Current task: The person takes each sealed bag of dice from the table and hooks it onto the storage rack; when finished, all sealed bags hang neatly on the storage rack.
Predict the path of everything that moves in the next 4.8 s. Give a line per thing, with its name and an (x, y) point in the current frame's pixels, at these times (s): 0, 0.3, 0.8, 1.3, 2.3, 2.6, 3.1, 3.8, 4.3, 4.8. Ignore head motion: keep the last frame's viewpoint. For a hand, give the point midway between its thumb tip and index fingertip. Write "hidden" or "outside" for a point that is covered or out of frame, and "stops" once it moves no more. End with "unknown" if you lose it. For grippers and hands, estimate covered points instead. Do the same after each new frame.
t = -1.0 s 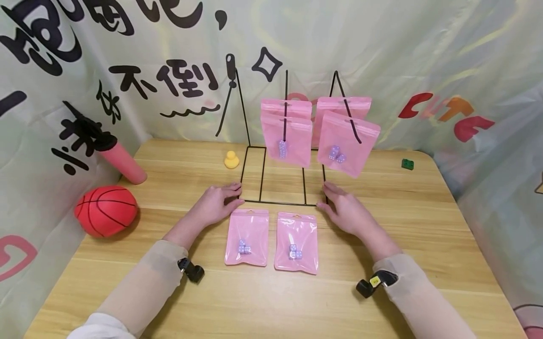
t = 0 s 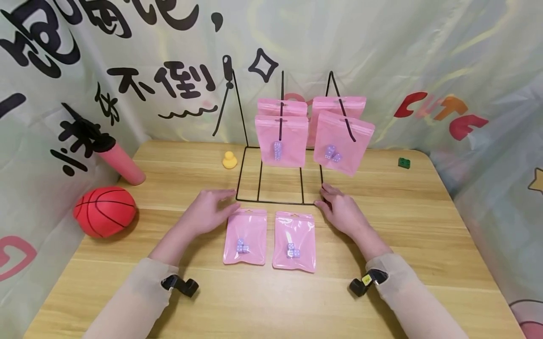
pink sealed bag of dice: (245, 237) (245, 237) (245, 237) (246, 237) (250, 224) (249, 211) (242, 194) (216, 163) (216, 159) (221, 153)
left hand: (242, 199) (239, 205) (231, 216) (235, 232) (240, 222) (237, 211) (226, 194) (200, 166) (202, 160) (206, 154)

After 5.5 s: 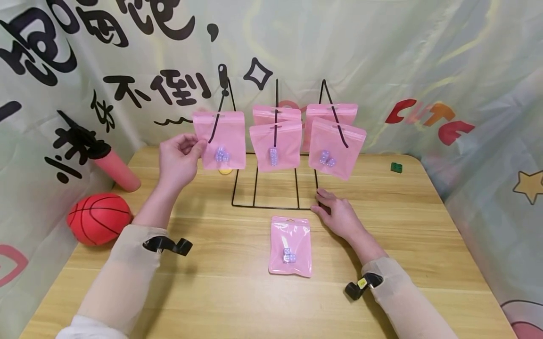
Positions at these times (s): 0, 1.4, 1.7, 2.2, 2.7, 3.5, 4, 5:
pink sealed bag of dice: (221, 141) (223, 128) stops
pink sealed bag of dice: (290, 247) (290, 247) (290, 247) (290, 247) (290, 247) (292, 243) (292, 235) (259, 197)
left hand: (208, 141) (211, 167) (226, 192) (254, 221) (274, 238) (281, 239) (279, 233) (244, 200)

